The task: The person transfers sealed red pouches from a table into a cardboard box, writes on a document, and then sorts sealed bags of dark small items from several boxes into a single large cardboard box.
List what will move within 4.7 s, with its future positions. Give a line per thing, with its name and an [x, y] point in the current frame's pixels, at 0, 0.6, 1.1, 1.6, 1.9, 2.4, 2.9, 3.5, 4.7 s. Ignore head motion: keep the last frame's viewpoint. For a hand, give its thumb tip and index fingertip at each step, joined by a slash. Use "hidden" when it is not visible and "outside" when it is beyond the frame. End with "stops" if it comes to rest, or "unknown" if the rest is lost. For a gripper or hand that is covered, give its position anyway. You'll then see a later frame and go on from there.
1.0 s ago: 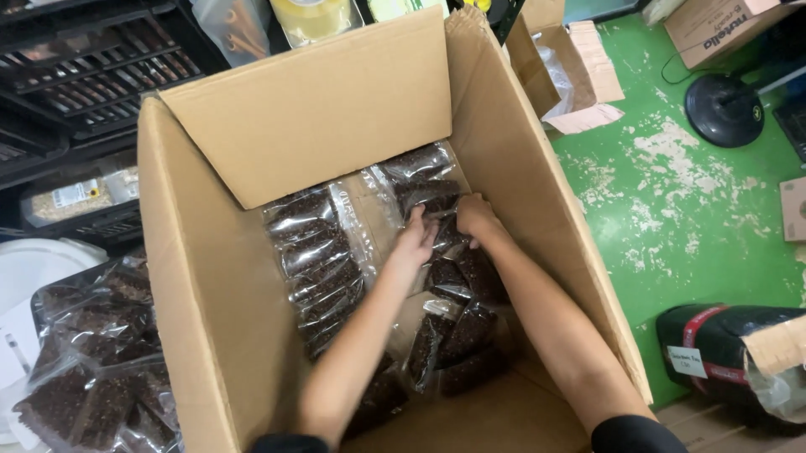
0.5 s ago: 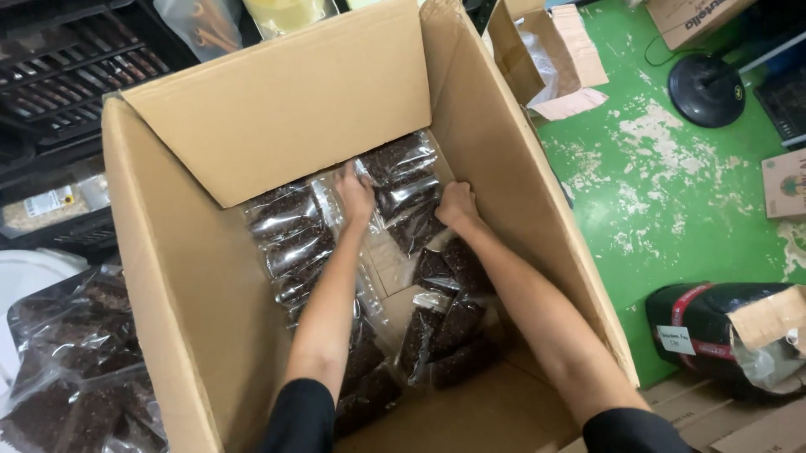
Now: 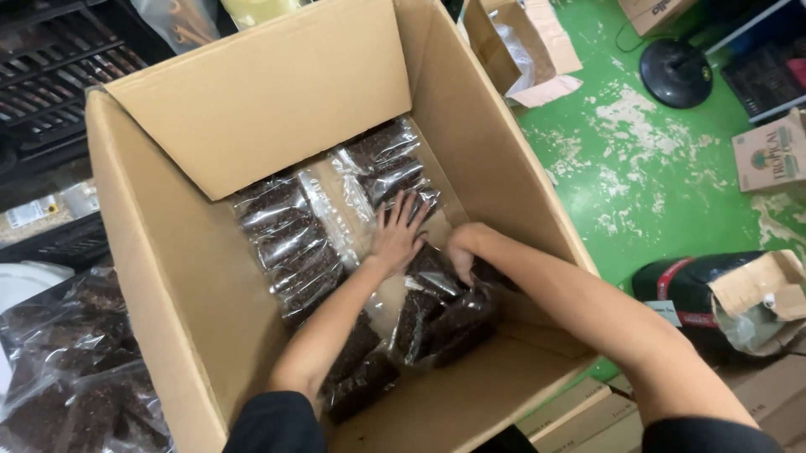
clear bag of dark pieces: [484, 272] [494, 229] [489, 220] [485, 187] [483, 195] [491, 177] [493, 178] [490, 174] [487, 192]
clear bag of dark pieces: [432, 272] [440, 239] [431, 233] [429, 242] stops
clear bag of dark pieces: [458, 315] [458, 315] [458, 315] [458, 315] [458, 315] [468, 284] [446, 270] stops
clear bag of dark pieces: [462, 344] [462, 344] [462, 344] [462, 344] [462, 344] [462, 344] [472, 334] [469, 306] [463, 319]
left hand: [425, 236]/[428, 201] [442, 260]/[430, 226] [440, 257]/[443, 218] [414, 159]/[402, 122] [414, 160]/[403, 129] [470, 303]/[471, 259] [478, 340]/[468, 311] [468, 304]/[480, 278] [409, 302]/[394, 313]
right hand: [472, 288]/[473, 277] [474, 242]/[483, 191] [473, 231]/[475, 166] [463, 204]/[473, 135] [466, 206]/[477, 138] [479, 189]/[504, 115] [483, 184]/[507, 113] [479, 186]/[504, 114] [482, 200]/[485, 140]

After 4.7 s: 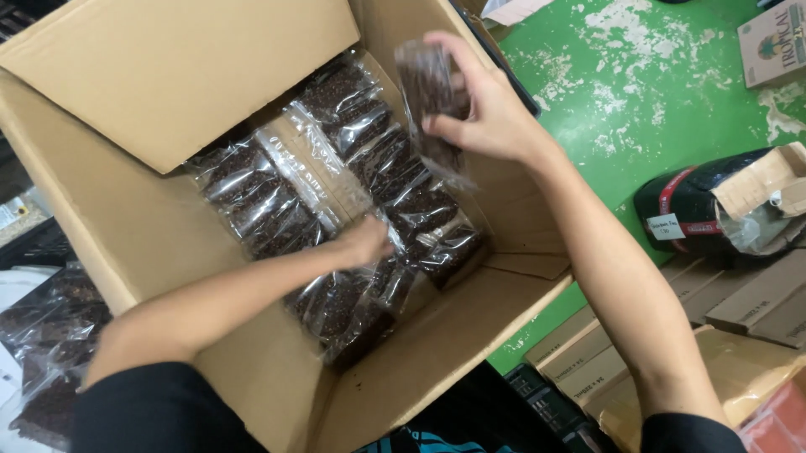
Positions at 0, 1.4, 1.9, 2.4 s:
clear bag of dark pieces: [432, 108] [399, 229] [400, 225] [343, 125]
clear bag of dark pieces: [393, 278] [368, 275] [327, 270] [259, 222]
left hand: [389, 249]/[375, 262] [394, 258]/[389, 249] [374, 235]/[376, 234] [308, 165]/[314, 160]
right hand: [430, 121]/[420, 46] [392, 231]/[390, 233] [391, 213]/[390, 220] [351, 153]/[328, 81]

